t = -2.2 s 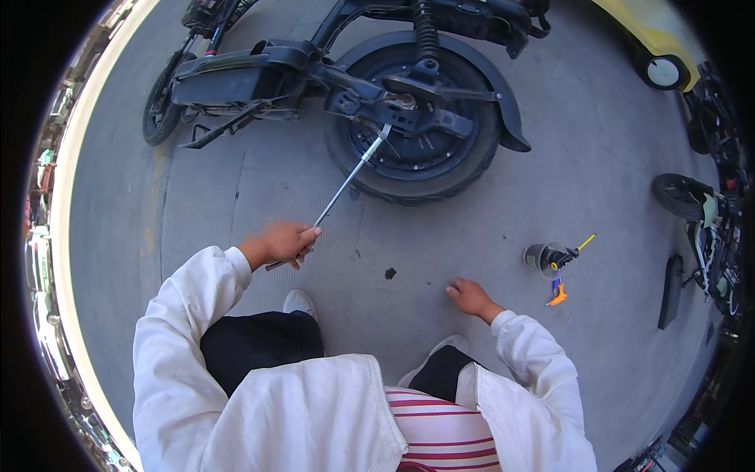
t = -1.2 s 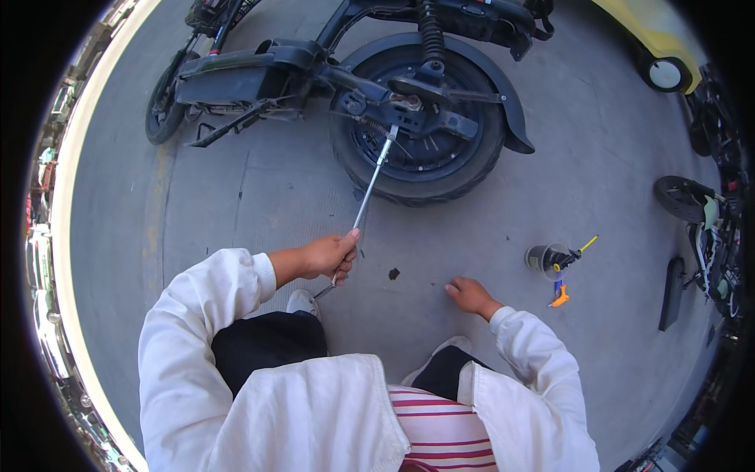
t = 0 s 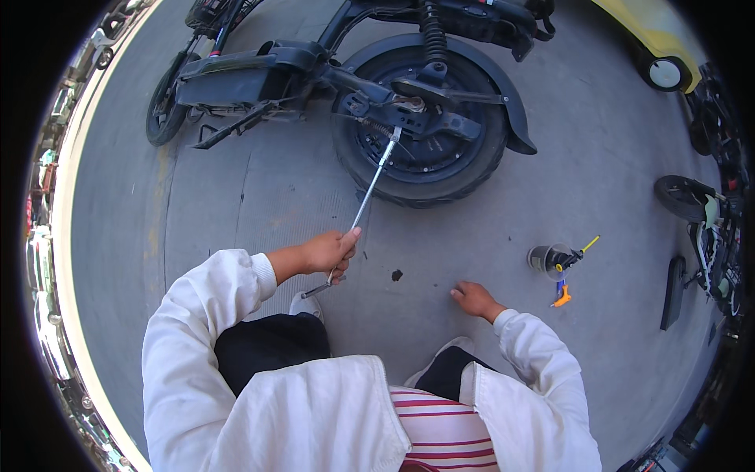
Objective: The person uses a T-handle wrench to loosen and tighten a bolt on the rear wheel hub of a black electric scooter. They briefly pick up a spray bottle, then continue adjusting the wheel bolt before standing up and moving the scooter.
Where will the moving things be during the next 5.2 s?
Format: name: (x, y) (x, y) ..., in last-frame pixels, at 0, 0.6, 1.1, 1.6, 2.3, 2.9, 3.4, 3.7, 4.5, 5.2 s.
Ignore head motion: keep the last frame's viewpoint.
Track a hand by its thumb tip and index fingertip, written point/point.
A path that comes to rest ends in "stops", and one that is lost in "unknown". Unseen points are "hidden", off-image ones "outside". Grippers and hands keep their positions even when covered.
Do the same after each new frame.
silver T-handle socket wrench: (363, 206) (367, 207) (361, 205) (337, 192) (354, 204) (353, 203) (330, 188) (358, 207) (332, 190) (333, 190)
left hand: (361, 227)/(339, 257) (364, 228)/(343, 258) (360, 225)/(339, 256) (325, 211)/(310, 229) (346, 224)/(340, 247) (344, 222)/(337, 248) (320, 204)/(307, 218) (349, 220)/(342, 246) (325, 201)/(312, 216) (328, 203)/(314, 217)

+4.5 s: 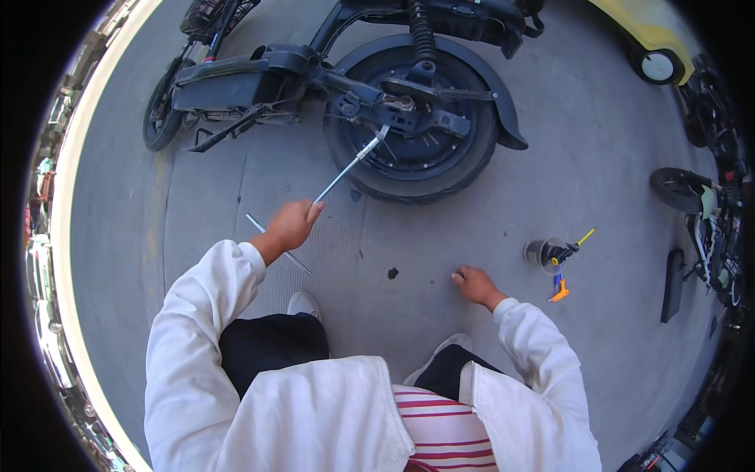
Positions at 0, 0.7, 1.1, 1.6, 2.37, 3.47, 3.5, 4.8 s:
silver T-handle socket wrench: (328, 189) (329, 189) (339, 199) (359, 207) (322, 187) (323, 188) (323, 191) (338, 197)
left hand: (321, 200)/(309, 216) (324, 202)/(310, 216) (341, 211)/(328, 232) (358, 225)/(346, 246) (324, 203)/(312, 221) (336, 212)/(324, 231) (325, 207)/(312, 223) (339, 205)/(325, 224)

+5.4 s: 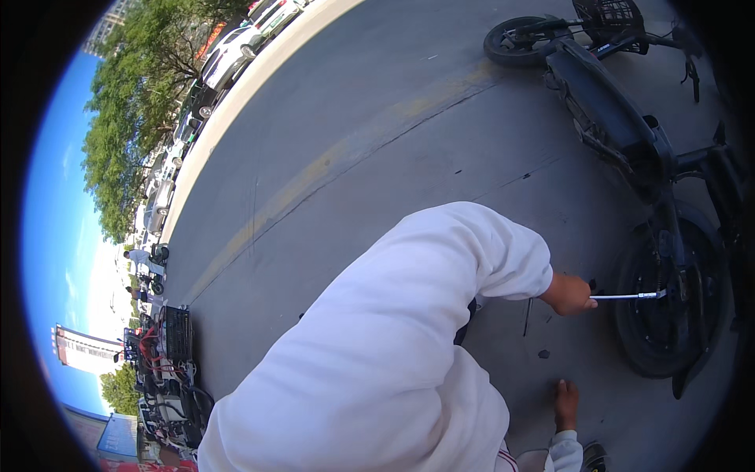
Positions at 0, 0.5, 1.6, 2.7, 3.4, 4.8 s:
silver T-handle socket wrench: (602, 297) (602, 296) (595, 279) (589, 304) (589, 295) (592, 303)
left hand: (595, 304)/(571, 308) (595, 307)/(586, 298) (542, 238)/(540, 260) (537, 309)/(533, 317) (537, 286)/(532, 294) (541, 287)/(537, 296)
right hand: (564, 381)/(558, 389) (605, 316)/(589, 307) (607, 345)/(593, 341) (619, 359)/(618, 352) (647, 320)/(639, 322) (653, 338)/(647, 336)

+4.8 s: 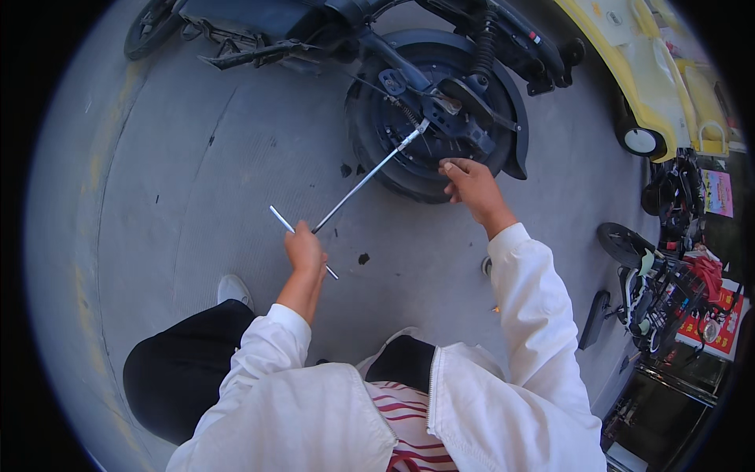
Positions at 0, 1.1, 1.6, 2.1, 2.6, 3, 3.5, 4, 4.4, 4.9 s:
silver T-handle socket wrench: (359, 186) (340, 153) (346, 165) (350, 165) (345, 167) (358, 186) (364, 207) (366, 275) (363, 265) (363, 265)
left hand: (301, 221)/(305, 231) (245, 167)/(249, 182) (270, 196)/(274, 207) (280, 203)/(287, 213) (278, 202)/(284, 214) (311, 228)/(317, 238) (329, 251)/(335, 263) (318, 253)/(305, 255) (187, 320)/(189, 319) unknown
right hand: (448, 164)/(441, 166) (433, 239)/(422, 241) (429, 237)/(419, 239) (426, 244)/(418, 246) (420, 248)/(413, 252) (415, 248)/(408, 252) (427, 243)/(418, 245) (509, 314)/(500, 308) (411, 355)/(396, 356) (522, 453)/(509, 454)

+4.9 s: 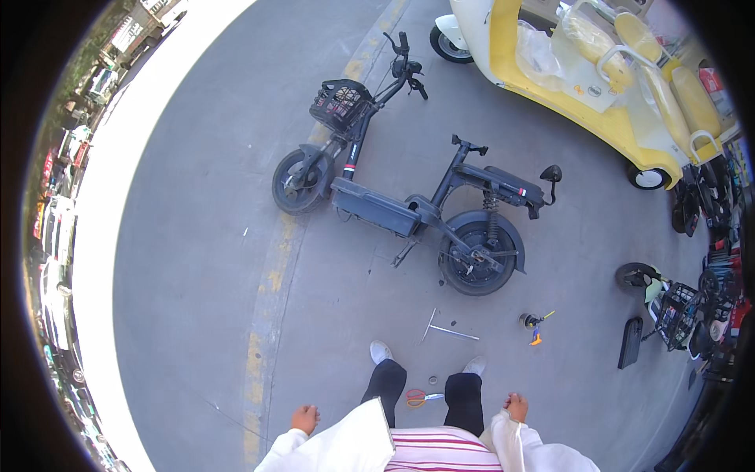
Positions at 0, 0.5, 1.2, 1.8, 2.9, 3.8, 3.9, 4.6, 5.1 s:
black electric scooter: (425, 212) (425, 212) (425, 212) (425, 212) (424, 213) (421, 221) (424, 221) (419, 226) (434, 232)
left hand: (313, 406)/(315, 409) (235, 312)/(243, 315) (242, 156)/(248, 161) (360, 29)/(363, 34) (380, 58)/(383, 59) (385, 43)/(388, 43) (386, 43)/(390, 42) (360, 42)/(362, 33) (299, 93)/(292, 80)
right hand: (513, 394)/(509, 395) (490, 396)/(490, 401) (467, 337)/(459, 344) (455, 308)/(446, 313) (320, 240)/(313, 241) (250, 239)/(250, 238) (236, 258)/(237, 254) (279, 361)/(281, 354) (404, 421)/(401, 418)

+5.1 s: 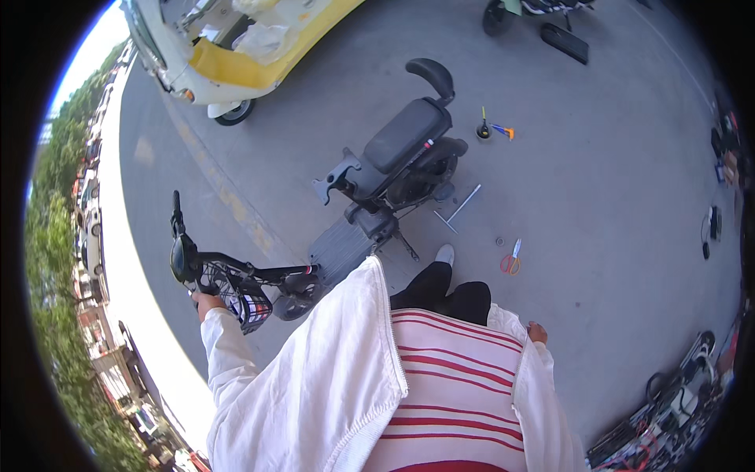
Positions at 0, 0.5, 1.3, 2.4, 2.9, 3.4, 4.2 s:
black electric scooter: (370, 221) (363, 206) (346, 207) (342, 201) (338, 196) (343, 203) (345, 201)
left hand: (211, 295)/(198, 296) (234, 346)/(207, 347) (240, 359)/(211, 365) (253, 369)/(226, 376) (275, 385)/(250, 390) (279, 388)/(255, 393) (284, 387)/(260, 392)
right hand: (530, 319)/(526, 319) (420, 111)/(418, 116) (182, 215)/(177, 214) (182, 224)/(181, 220) (189, 261)/(188, 258) (182, 272)/(180, 272) (179, 273)/(179, 271)

